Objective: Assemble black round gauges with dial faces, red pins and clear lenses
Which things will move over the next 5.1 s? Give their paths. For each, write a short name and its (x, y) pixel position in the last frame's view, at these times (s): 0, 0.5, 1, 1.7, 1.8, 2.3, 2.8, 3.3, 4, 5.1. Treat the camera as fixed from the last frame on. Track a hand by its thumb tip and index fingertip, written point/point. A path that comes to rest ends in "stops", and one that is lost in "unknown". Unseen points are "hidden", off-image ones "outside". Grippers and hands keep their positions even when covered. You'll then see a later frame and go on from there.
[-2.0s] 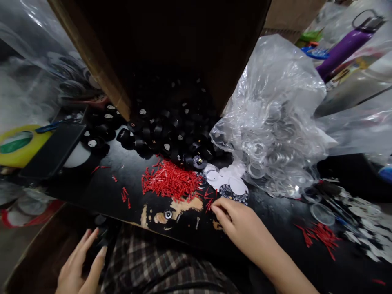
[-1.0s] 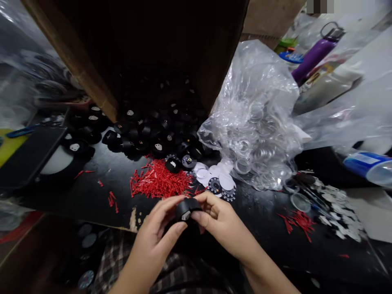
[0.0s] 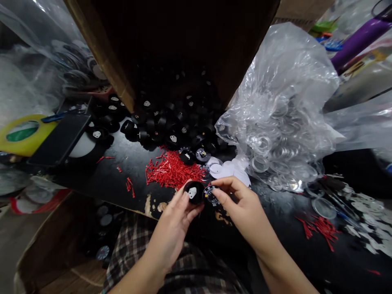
black round gauge housing: (194, 193) (199, 198) (201, 210) (190, 202) (189, 199) (194, 194) (195, 199) (194, 203) (198, 198) (202, 188)
printed dial face: (209, 193) (203, 199) (203, 211) (191, 202) (189, 198) (194, 193) (196, 197) hidden hidden (202, 188)
red needle pin: hidden hidden hidden (207, 198) (203, 197) (196, 199) (199, 203) hidden hidden hidden
left hand: (188, 190)/(194, 182) (196, 199)/(199, 185) (206, 212)/(207, 198) (189, 200)/(193, 191) (188, 198)/(193, 190) (193, 196)/(193, 183) (197, 203)/(198, 192) (196, 210)/(197, 193) (195, 201)/(197, 188) (193, 188)/(201, 186)
right hand: (213, 190)/(209, 186) (206, 191)/(211, 194) (210, 206)/(212, 204) (209, 199)/(210, 205) (206, 201)/(207, 203) (203, 201)/(201, 208) (204, 203)/(205, 212) (203, 207)/(204, 220) (204, 202)/(201, 208) (208, 200)/(202, 191)

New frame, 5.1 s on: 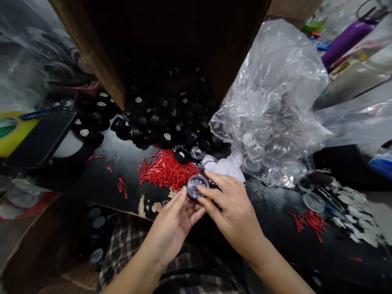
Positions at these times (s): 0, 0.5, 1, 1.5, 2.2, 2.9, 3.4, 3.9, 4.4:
black round gauge housing: (197, 187) (204, 205) (145, 223) hidden hidden hidden hidden hidden hidden
black round gauge housing: (181, 154) (181, 154) (181, 154) (181, 155) (200, 205) (195, 202) (192, 197) (196, 212) (180, 198)
printed dial face: hidden hidden hidden hidden hidden (218, 189) (197, 198) (199, 214) (181, 197)
clear round lens: (198, 186) (205, 211) hidden hidden hidden hidden hidden hidden hidden
left hand: (189, 187)/(197, 185) (211, 213)/(210, 188) (150, 223)/(150, 204) (190, 159)/(180, 141) (201, 215)/(198, 191) (183, 193)/(196, 190) (190, 198)/(192, 185) (199, 212)/(201, 199) (181, 196)/(183, 189)
right hand: (204, 199)/(197, 190) (211, 181)/(209, 199) (197, 187)/(194, 197) (196, 199)/(195, 210) (213, 197)/(211, 203) (229, 183)/(222, 184) (200, 190)/(202, 195) (204, 206)/(206, 204) (204, 187)/(206, 191)

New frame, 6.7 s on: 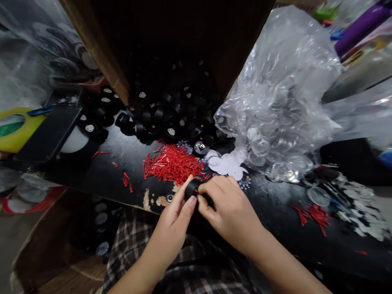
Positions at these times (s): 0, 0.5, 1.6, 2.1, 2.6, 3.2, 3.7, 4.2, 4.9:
black round gauge housing: (194, 190) (196, 191) (206, 202) (103, 221) hidden hidden hidden hidden hidden
black round gauge housing: (201, 148) (201, 148) (201, 148) (199, 147) (196, 191) (192, 185) (197, 188) (199, 196) (177, 192)
printed dial face: hidden hidden hidden hidden hidden (212, 185) (204, 191) (201, 198) (178, 191)
clear round lens: hidden (260, 147) (208, 207) hidden hidden hidden hidden hidden hidden
left hand: (193, 197)/(192, 180) (195, 192)/(197, 179) (214, 208)/(213, 187) (107, 232)/(99, 212) (188, 202)/(197, 182) (181, 179)/(192, 176) (192, 186)/(196, 174) (203, 198)/(202, 185) (180, 190)/(181, 182)
right hand: (200, 194)/(197, 198) (249, 156)/(252, 146) (212, 182)/(209, 200) (199, 154)/(198, 141) (195, 197)/(189, 173) (217, 187)/(209, 176) (209, 184)/(207, 186) (204, 192)/(211, 193) (201, 178)/(202, 181)

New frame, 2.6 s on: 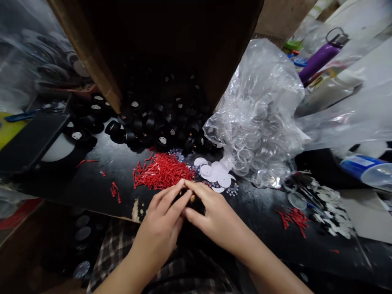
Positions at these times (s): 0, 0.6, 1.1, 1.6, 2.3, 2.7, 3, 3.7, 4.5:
black round gauge housing: (189, 199) (186, 193) (190, 196) (192, 204) (170, 200) (170, 199) (174, 197) (184, 196) (185, 206)
printed dial face: hidden (204, 193) (197, 199) (194, 206) (172, 199) (171, 198) (176, 197) (186, 195) hidden
red needle pin: hidden hidden hidden hidden hidden (187, 188) (189, 197) (187, 202) hidden
left hand: (181, 210)/(190, 190) (174, 187)/(185, 184) (186, 194)/(189, 182) (196, 206)/(195, 193) (173, 198)/(174, 191) (172, 198)/(174, 189) (175, 197)/(181, 190) (186, 200)/(185, 187) (186, 211)/(188, 195)
right hand: (188, 205)/(182, 181) (209, 194)/(202, 184) (201, 192)/(200, 194) (197, 199)/(204, 200) (194, 185)/(195, 189) (190, 187)/(191, 191) (195, 198)/(193, 200) (192, 202)/(191, 209) (193, 209)/(196, 222)

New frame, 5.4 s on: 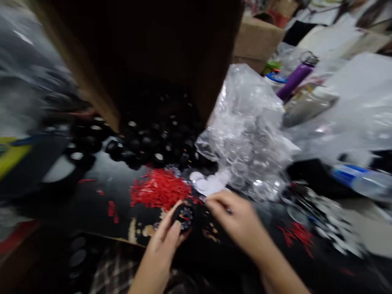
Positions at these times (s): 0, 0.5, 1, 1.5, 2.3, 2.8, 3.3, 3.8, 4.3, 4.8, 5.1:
black round gauge housing: (183, 216) (187, 224) (192, 233) hidden hidden hidden hidden hidden hidden hidden hidden
black round gauge housing: hidden hidden hidden hidden (157, 193) (183, 210) (182, 212) (175, 212) (192, 218) (194, 223) (197, 224)
printed dial face: hidden hidden hidden hidden hidden (218, 198) (203, 209) (203, 214) (199, 222) (199, 226) (201, 227)

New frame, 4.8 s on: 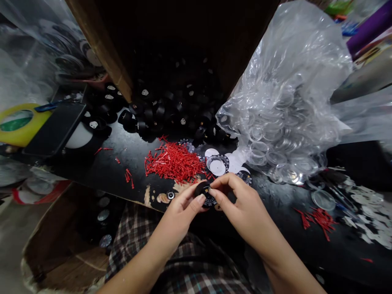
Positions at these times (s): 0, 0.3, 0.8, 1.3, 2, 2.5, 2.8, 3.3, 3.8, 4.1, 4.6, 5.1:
black round gauge housing: (204, 194) (207, 196) (197, 204) (192, 186) (189, 181) (195, 181) (195, 184) (196, 188) (200, 186) (202, 186) (197, 171) (196, 179)
printed dial face: (209, 197) (211, 198) (199, 205) (194, 187) (190, 181) (197, 180) (198, 184) hidden hidden hidden (198, 171) (197, 179)
red needle pin: hidden hidden hidden hidden (204, 181) (196, 185) (198, 187) (203, 187) (208, 187) (211, 187) (198, 171) (196, 180)
clear round lens: hidden hidden hidden hidden hidden hidden hidden hidden hidden hidden (260, 149) (220, 183)
left hand: (204, 193)/(207, 181) (207, 196)/(209, 183) (201, 205)/(200, 191) (192, 186)/(193, 178) (191, 183)/(194, 176) (193, 181)/(192, 171) (198, 188)/(198, 177) (198, 195)/(199, 182) (199, 191)/(199, 178) (200, 192)/(196, 179) (192, 171)/(191, 162) (185, 176)/(200, 170)
right hand: (213, 189)/(211, 190) (214, 188)/(214, 189) (212, 198)/(207, 195) (213, 183)/(214, 188) (206, 187)/(207, 188) (203, 188)/(202, 194) (204, 189)/(204, 196) (206, 194)/(209, 207) (207, 189)/(204, 193) (220, 183)/(218, 188) (255, 152)/(258, 140) (222, 186)/(214, 164)

